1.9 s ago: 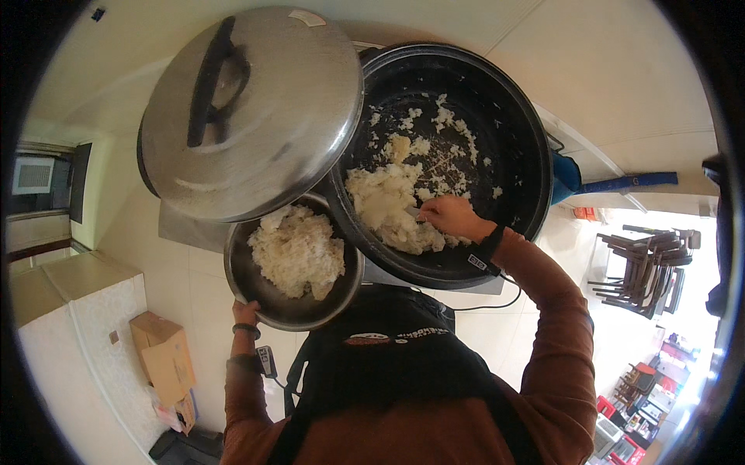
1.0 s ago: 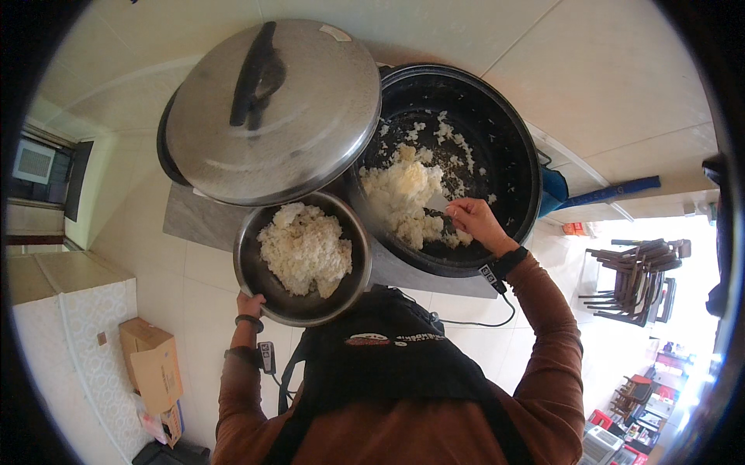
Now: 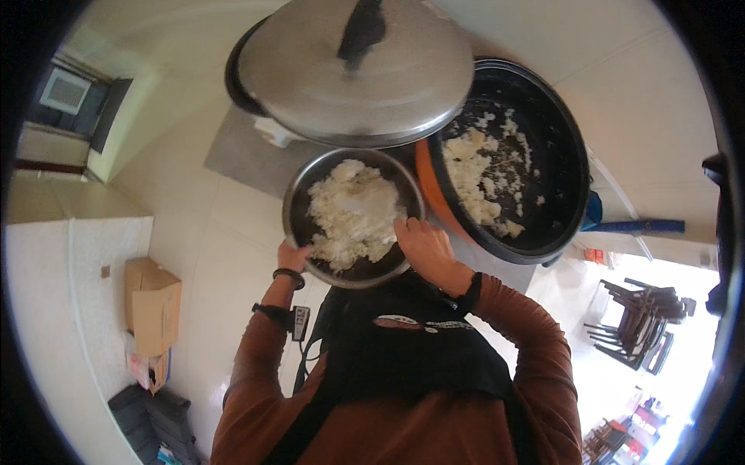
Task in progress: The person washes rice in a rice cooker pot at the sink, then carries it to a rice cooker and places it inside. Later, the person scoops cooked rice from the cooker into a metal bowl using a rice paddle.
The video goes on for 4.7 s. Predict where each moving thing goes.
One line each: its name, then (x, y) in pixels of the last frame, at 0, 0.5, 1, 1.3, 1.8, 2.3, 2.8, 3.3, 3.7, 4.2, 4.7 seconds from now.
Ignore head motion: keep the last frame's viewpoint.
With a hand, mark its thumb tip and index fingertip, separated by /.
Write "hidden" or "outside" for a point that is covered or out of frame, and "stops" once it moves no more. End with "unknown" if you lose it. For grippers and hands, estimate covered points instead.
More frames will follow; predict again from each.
metal bowl of rice: (354, 217) (343, 219) (340, 224) (340, 223) (344, 219) (351, 216) (354, 215) (345, 217) stops
white plastic rice paddle: (375, 208) (513, 215) (466, 201) (469, 201) (487, 197) (478, 201) (374, 208) (511, 158) (471, 142) (454, 181) (476, 186)
left hand: (307, 250)/(305, 242) (294, 255)/(291, 245) (295, 260)/(289, 254) (293, 256)/(288, 247) (290, 248)/(289, 235) (298, 243)/(296, 233) (304, 244)/(301, 235) (292, 248)/(290, 234) (289, 253)/(286, 240) (289, 249)/(287, 235) (289, 246)/(287, 233)
right hand: (410, 240)/(407, 234) (534, 224)/(536, 226) (488, 206)/(486, 206) (490, 208)/(485, 210) (509, 210)/(506, 219) (504, 222)/(498, 229) (403, 229)/(407, 226) (522, 180)/(517, 176) (490, 168)/(484, 162) (475, 189)/(464, 186) (497, 202)/(484, 199)

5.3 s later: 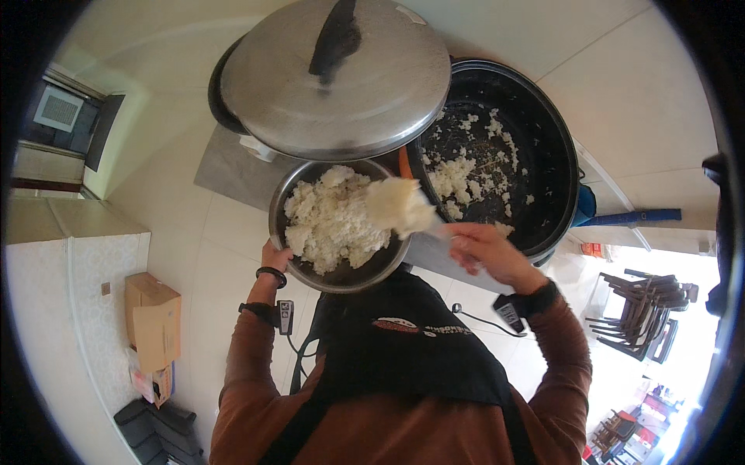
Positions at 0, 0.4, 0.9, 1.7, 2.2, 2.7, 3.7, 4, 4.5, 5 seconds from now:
metal bowl of rice: (339, 224) (341, 224) (331, 226) (330, 229) (332, 225) (340, 224) (329, 225) (324, 231) stops
white plastic rice paddle: (417, 216) (368, 220) (504, 184) (445, 194) (476, 191) (393, 211) (525, 215) (470, 217) (479, 149) (478, 147)
left hand: (289, 250)/(287, 243) (291, 254)/(289, 245) (281, 255)/(278, 249) (280, 258)/(278, 248) (281, 254)/(279, 244) (290, 251)/(289, 245) (279, 256)/(277, 246) (276, 263)/(273, 251) stops
right hand: (457, 243)/(442, 235) (407, 256)/(388, 233) (528, 211)/(526, 205) (464, 198)/(458, 202) (495, 204)/(490, 214) (430, 236)/(422, 230) (550, 227)/(547, 223) (509, 224)/(505, 222) (513, 174)/(507, 162) (509, 180)/(497, 160)

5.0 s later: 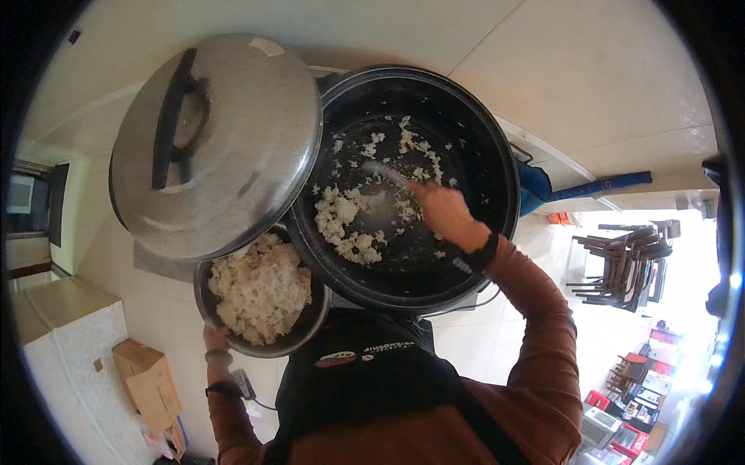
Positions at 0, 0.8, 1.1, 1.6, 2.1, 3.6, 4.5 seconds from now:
white plastic rice paddle: (387, 173) (355, 234) (367, 226) (377, 244) (363, 232) (360, 245) (395, 229)
right hand: (430, 203)/(413, 183) (402, 225)/(384, 213) (418, 225)/(405, 218) (409, 245)/(403, 243) (394, 236)/(386, 236) (408, 269)/(394, 267) (429, 243)/(425, 236)

